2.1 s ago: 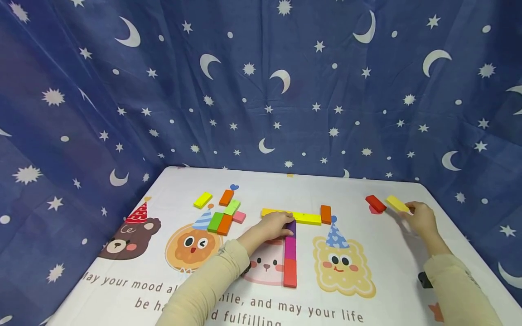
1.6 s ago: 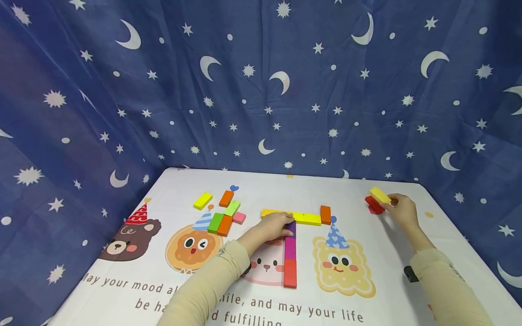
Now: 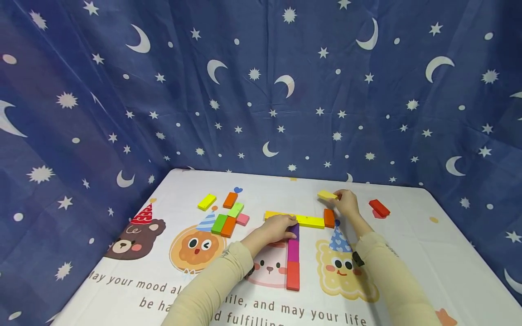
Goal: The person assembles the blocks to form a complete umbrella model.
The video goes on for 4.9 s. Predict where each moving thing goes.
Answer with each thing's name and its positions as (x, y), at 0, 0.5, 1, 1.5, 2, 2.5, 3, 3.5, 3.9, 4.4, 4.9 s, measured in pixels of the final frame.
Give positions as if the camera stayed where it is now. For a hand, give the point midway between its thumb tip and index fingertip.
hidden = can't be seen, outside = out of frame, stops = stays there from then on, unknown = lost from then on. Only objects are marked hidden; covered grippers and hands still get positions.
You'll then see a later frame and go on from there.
right hand: (332, 197) (325, 200) (324, 204) (325, 206) (324, 206) (326, 204) (342, 201) (359, 201) (372, 203) (385, 209) (387, 213)

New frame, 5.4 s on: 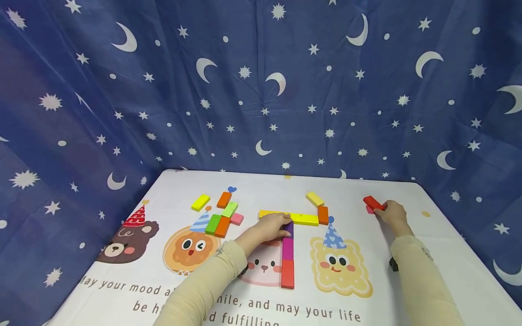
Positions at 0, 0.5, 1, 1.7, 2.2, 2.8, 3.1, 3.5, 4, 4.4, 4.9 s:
red block: (373, 204) (365, 198) (339, 191) (316, 187) (305, 186) (296, 190) stops
right hand: (379, 211) (372, 203) (346, 195) (321, 189) (310, 188) (301, 190) (302, 191) (303, 190) (303, 190) (309, 189) (312, 192)

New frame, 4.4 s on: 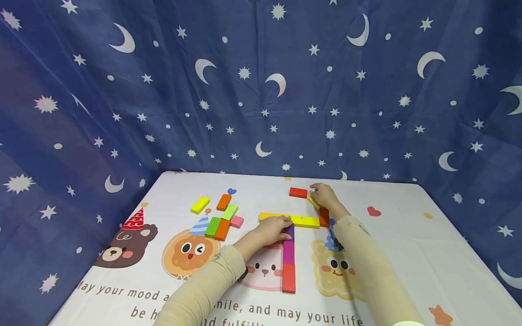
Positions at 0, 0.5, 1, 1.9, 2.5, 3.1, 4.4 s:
left hand: (292, 230) (292, 230) (292, 230) (291, 230) (284, 236) (258, 231) (217, 229)
right hand: (310, 190) (313, 194) (317, 198) (312, 219) (298, 233) (288, 232) (288, 228)

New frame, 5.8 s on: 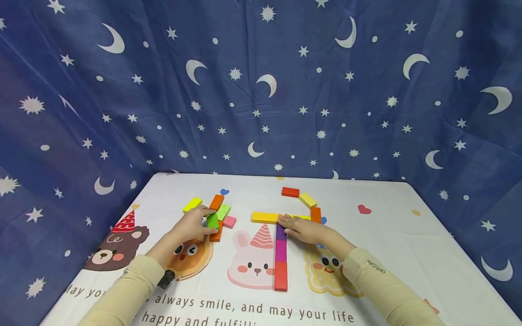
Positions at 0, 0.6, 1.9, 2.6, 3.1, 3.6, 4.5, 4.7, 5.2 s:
green block: (212, 221) (233, 215) (244, 209) stops
left hand: (216, 221) (237, 216) (247, 210) stops

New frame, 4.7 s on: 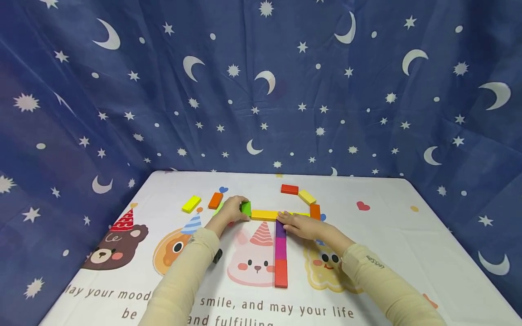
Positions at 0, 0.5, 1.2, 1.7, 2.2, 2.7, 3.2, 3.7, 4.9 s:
orange block: hidden hidden hidden hidden (216, 234) (216, 234) (216, 229) (216, 229) (226, 215)
left hand: (249, 209) (249, 210) (249, 210) (250, 206) (241, 211) (226, 220) (218, 228) (219, 228) (228, 215)

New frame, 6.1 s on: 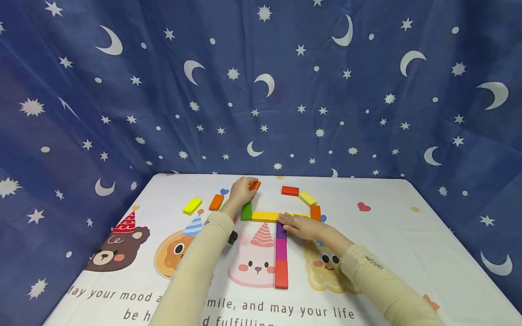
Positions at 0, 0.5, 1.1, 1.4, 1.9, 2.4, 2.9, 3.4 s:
orange block: (254, 186) (256, 190) (255, 193) stops
left hand: (256, 186) (257, 189) (256, 193) (256, 193) (256, 194) (253, 194) (238, 195) (217, 195)

